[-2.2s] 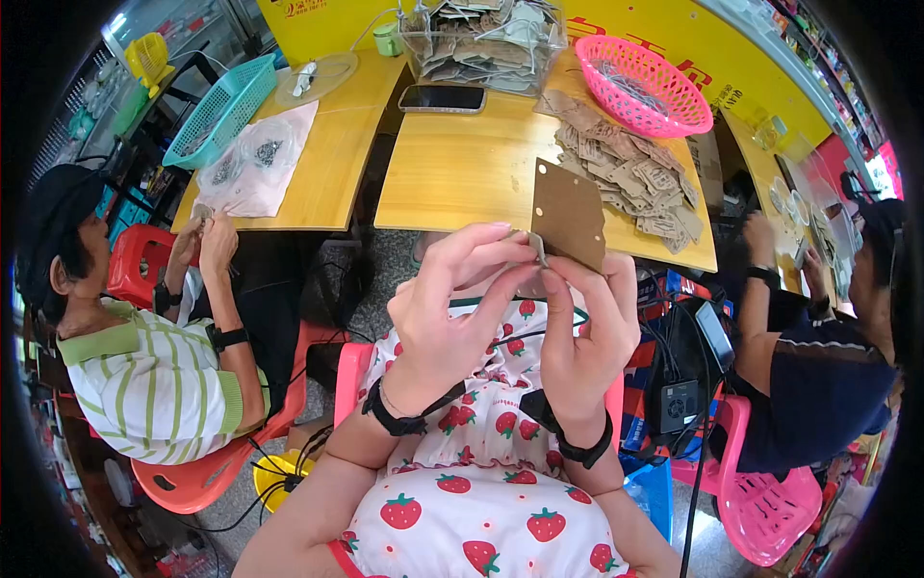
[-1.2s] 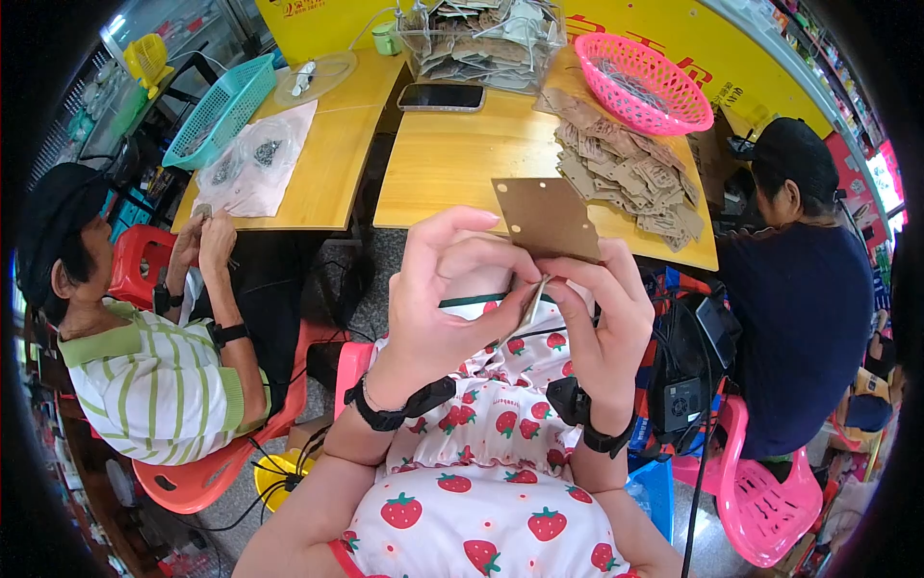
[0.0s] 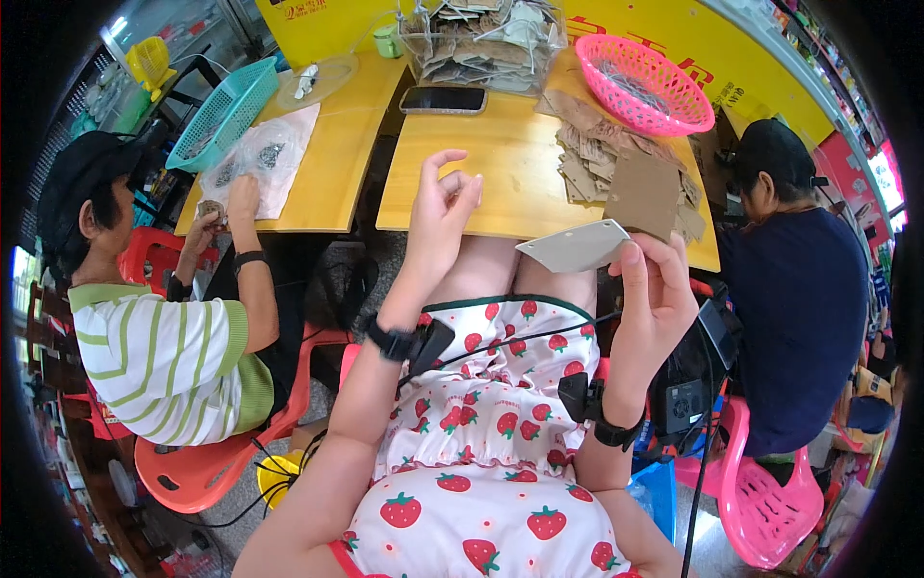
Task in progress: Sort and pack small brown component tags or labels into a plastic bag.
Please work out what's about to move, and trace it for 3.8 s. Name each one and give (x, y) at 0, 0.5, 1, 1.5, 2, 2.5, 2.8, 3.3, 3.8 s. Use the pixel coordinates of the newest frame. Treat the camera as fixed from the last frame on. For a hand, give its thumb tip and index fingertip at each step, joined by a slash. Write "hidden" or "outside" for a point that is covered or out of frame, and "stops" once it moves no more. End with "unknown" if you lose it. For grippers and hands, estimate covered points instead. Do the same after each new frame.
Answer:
brown printed cardboard tag: (644, 195) (598, 229) (603, 227) (561, 259) (518, 252) (531, 266) (531, 267) (521, 265) (506, 243)
white paper tag: (575, 247) (549, 295) (443, 205) (455, 220) (460, 238) (511, 260) (514, 255) (502, 256) (474, 227)
left hand: (481, 185)/(466, 159) (522, 259)/(547, 250) (409, 206)/(405, 189) (452, 240)/(436, 173) (477, 278)/(463, 182) (525, 324)/(509, 216) (536, 319)/(529, 226) (528, 309)/(524, 216) (517, 280)/(506, 196)
right hand: (621, 249)/(623, 242) (594, 277)/(587, 269) (603, 260)/(616, 242) (592, 279)/(596, 248) (541, 292)/(554, 253) (534, 301)/(555, 269) (542, 300)/(561, 265) (537, 314)/(558, 266) (587, 282)/(604, 242)

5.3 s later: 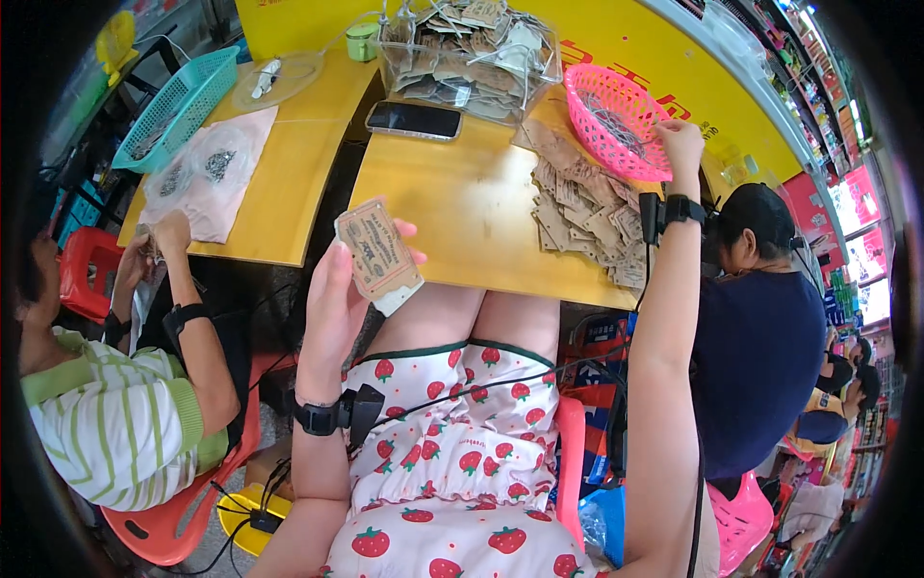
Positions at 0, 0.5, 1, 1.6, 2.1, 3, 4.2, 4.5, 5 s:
brown printed cardboard tag: (375, 250) (434, 296) (480, 329) (485, 322) (494, 346) (506, 371) (510, 361) (511, 361) (507, 341)
white paper tag: (396, 296) (434, 350) hidden hidden hidden hidden hidden hidden hidden
grey string: hidden (588, 359) (589, 364) (527, 336) (545, 391) (558, 328) (558, 316) (558, 316) (558, 365)
left hand: (336, 236)/(379, 201) (403, 273)/(456, 230) (506, 339)/(512, 290) (500, 322)/(493, 264) (516, 353)/(512, 284) (530, 390)/(545, 334) (533, 378)/(543, 322) (534, 374)/(541, 311) (521, 366)/(532, 316)
right hand: (657, 126)/(660, 125) (614, 316)/(620, 293) (594, 344)/(594, 331) (547, 351)/(552, 337) (537, 357)/(547, 344) (549, 357)/(551, 346) (549, 345)/(552, 335) (548, 343)/(551, 334) (565, 328)/(567, 323)

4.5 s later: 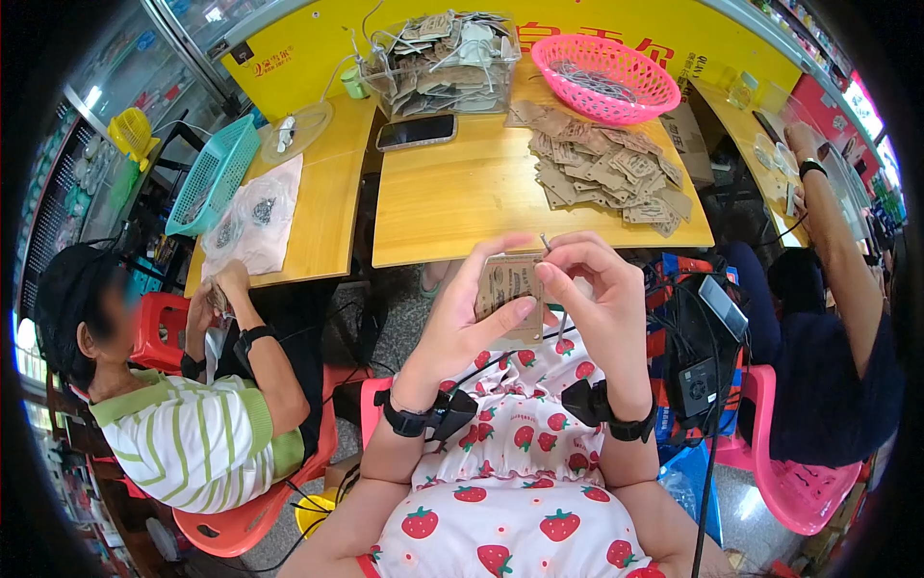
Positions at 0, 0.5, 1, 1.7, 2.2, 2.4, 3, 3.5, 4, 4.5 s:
brown printed cardboard tag: (510, 293) (507, 279) (470, 258) (476, 262) (472, 255) (472, 262) (353, 253) (455, 271) (430, 242) (375, 237)
grey string: (546, 244) (561, 293) (521, 286) (527, 300) (513, 288) (517, 301) (454, 283) (497, 359) (484, 276) (472, 232)
left hand: (532, 300)/(529, 243) (526, 301)/(526, 252) (495, 286)/(468, 221) (502, 299)/(476, 228) (504, 286)/(478, 229) (501, 292)/(475, 234) (394, 258)/(337, 216) (490, 313)/(461, 235) (462, 259)/(425, 209) (399, 239)/(368, 213)
right hand: (542, 271)/(547, 265) (557, 255)/(560, 251) (530, 291)/(524, 273) (525, 302)/(520, 288) (528, 289)/(522, 279) (529, 297)/(522, 285) (525, 303)/(514, 297) (497, 357)/(503, 306) (504, 306)/(494, 290) (549, 236)/(544, 238)

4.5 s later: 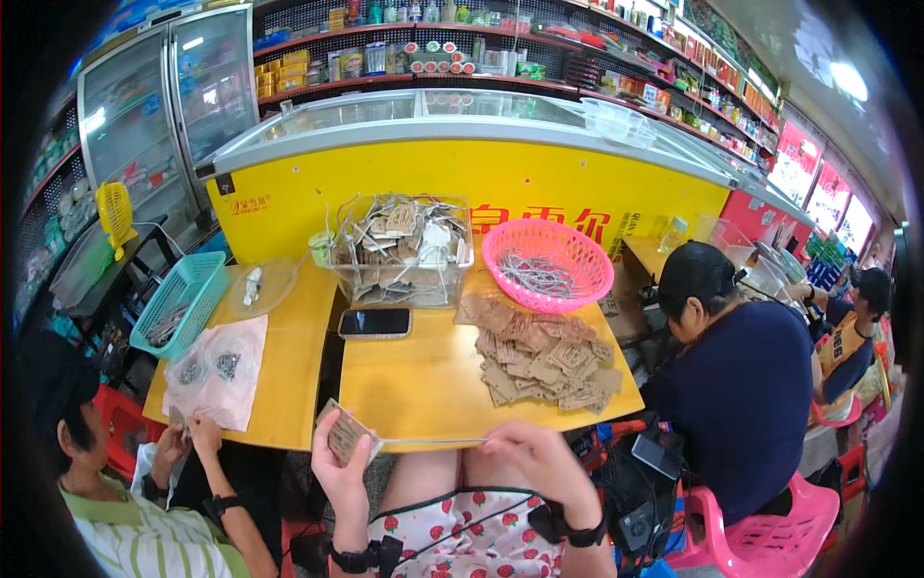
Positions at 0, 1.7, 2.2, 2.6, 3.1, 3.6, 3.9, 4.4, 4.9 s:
brown printed cardboard tag: (346, 435) (366, 425) (362, 422) (363, 425) (375, 424) (422, 484) (427, 491) (328, 479) (386, 497)
grey string: hidden hidden hidden hidden hidden (444, 474) (459, 487) (397, 469) (511, 546)
left hand: (367, 439)/(339, 412) (385, 431)/(369, 409) (379, 427)/(361, 405) (379, 430)/(364, 409) (389, 430)/(375, 407) (433, 487)/(436, 464) (434, 487)/(441, 474) (313, 465)/(321, 446) (416, 510)/(390, 471)
right hand: (494, 446)/(490, 445) (462, 412)/(461, 412) (562, 250)/(572, 236) (519, 278)/(527, 289) (511, 300)/(508, 289) (469, 484)/(455, 476) (495, 490)/(494, 478) (570, 442)/(566, 435) (510, 521)/(510, 507)

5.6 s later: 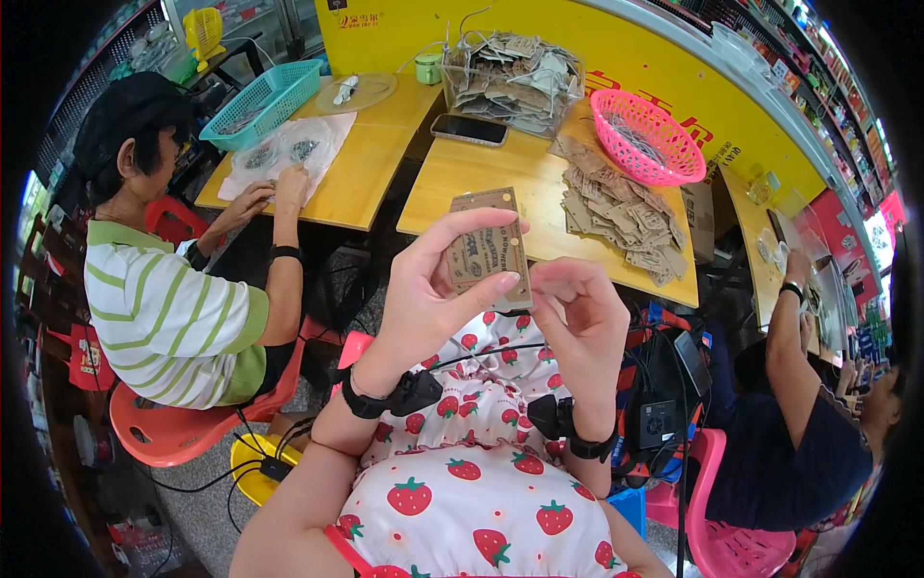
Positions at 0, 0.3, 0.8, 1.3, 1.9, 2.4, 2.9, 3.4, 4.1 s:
brown printed cardboard tag: (488, 250) (489, 253) (484, 242) (482, 242) (321, 184) (299, 187) (296, 186) (305, 185) (377, 192)
grey string: (530, 318) (533, 327) (525, 292) (531, 292) (445, 252) (443, 248) (450, 234) (455, 237) (468, 259)
left hand: (513, 284)/(503, 214) (515, 287)/(504, 216) (513, 277)/(502, 211) (505, 266)/(498, 208) (352, 188)/(311, 141) (327, 179)/(280, 147) (323, 179)/(277, 148) (334, 178)/(289, 148) (421, 208)/(367, 148)
right hand: (529, 300)/(542, 268) (533, 298)/(545, 277) (535, 287)/(535, 265) (528, 293)/(525, 283) (536, 315)/(526, 316) (548, 301)/(537, 306) (566, 286)/(554, 288) (584, 280)/(573, 282) (561, 285)/(555, 273)

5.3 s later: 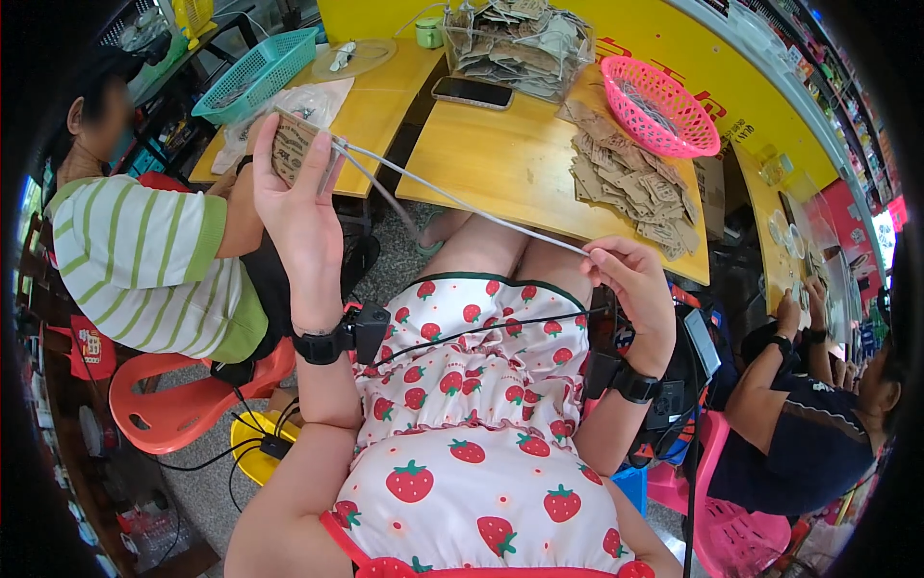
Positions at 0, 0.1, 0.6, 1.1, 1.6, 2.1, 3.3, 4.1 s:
brown printed cardboard tag: (300, 152) (310, 145) (478, 201) (369, 151) (304, 145) (414, 170) (486, 212) (477, 189)
grey string: (440, 194) (446, 204) (527, 242) (493, 205) (470, 199) (455, 240) (545, 258) (599, 230)
left hand: (326, 141)/(284, 118) (348, 144)/(300, 114) (528, 250)/(474, 148) (423, 165)/(366, 115) (342, 140)/(296, 112) (468, 192)/(405, 124) (511, 267)/(494, 203) (504, 234)/(484, 150)
right hand: (595, 254)/(581, 250) (585, 258)/(574, 249) (508, 276)/(512, 250) (577, 245)/(558, 260) (602, 255)/(584, 270) (569, 260)/(578, 233) (546, 262)/(541, 248) (695, 243)/(700, 238)

